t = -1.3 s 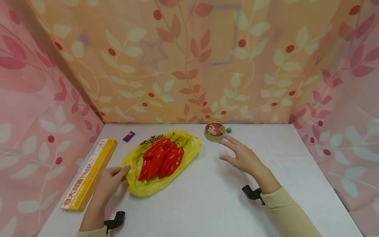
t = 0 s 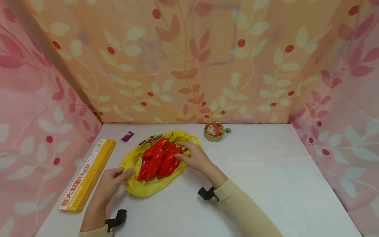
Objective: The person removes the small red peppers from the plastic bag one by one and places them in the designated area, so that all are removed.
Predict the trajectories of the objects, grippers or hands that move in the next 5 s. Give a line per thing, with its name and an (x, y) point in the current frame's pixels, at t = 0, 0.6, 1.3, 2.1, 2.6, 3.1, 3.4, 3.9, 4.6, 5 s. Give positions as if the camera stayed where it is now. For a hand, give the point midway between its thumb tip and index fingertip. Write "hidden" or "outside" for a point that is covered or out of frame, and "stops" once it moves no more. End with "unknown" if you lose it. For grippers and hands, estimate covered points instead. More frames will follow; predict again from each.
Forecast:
red pepper: (166, 164) (166, 164) (169, 161) (198, 154) (215, 154) (234, 157) (244, 158) (257, 161) (278, 164) (285, 168)
right hand: (174, 150) (168, 151) (168, 146) (197, 138) (211, 140) (229, 144) (240, 145) (254, 147) (274, 150) (281, 155)

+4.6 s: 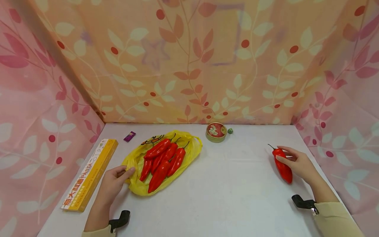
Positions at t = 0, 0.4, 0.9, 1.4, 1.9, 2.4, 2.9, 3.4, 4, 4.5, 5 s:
red pepper: (282, 166) (290, 170) (293, 173) stops
right hand: (278, 152) (284, 157) (286, 158) (290, 153) (277, 144) (251, 144) (228, 145) (204, 150) (178, 159) (168, 164) (163, 164)

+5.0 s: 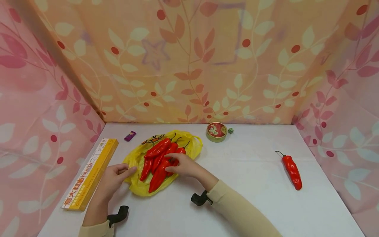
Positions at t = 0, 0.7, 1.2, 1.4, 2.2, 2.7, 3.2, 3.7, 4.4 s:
red pepper: (159, 176) (161, 173) (180, 170) (186, 169) (210, 167) (225, 165) (238, 164) (252, 167) (276, 171)
right hand: (163, 164) (164, 160) (176, 154) (181, 152) (203, 155) (219, 153) (236, 153) (251, 155) (273, 161)

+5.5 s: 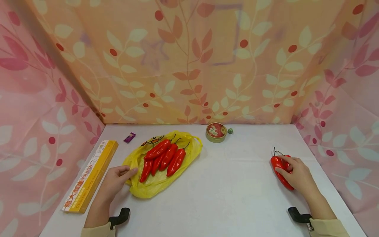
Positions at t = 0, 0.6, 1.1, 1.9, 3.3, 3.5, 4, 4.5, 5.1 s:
right hand: (278, 165) (278, 164) (268, 154) (226, 152) (181, 150) (180, 150) (178, 152) (175, 153) (173, 151)

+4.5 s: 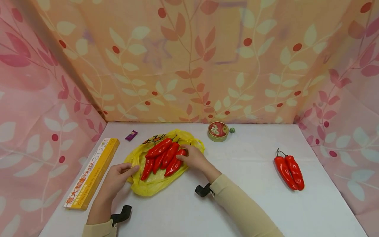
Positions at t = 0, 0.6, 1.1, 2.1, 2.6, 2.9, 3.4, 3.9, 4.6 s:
red pepper: (175, 163) (175, 164) (189, 162) (218, 160) (235, 161) (245, 163) (262, 167) (273, 172) (276, 175)
right hand: (177, 152) (174, 150) (185, 146) (212, 148) (232, 149) (245, 151) (260, 157) (271, 164) (273, 165)

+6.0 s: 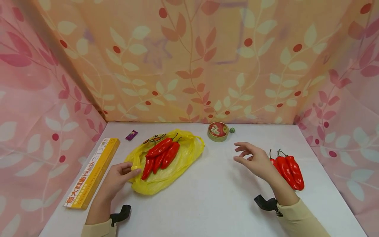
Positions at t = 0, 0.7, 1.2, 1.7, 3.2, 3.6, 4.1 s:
right hand: (234, 151) (206, 150) (191, 152) (178, 152) (165, 140) (166, 138) (168, 137)

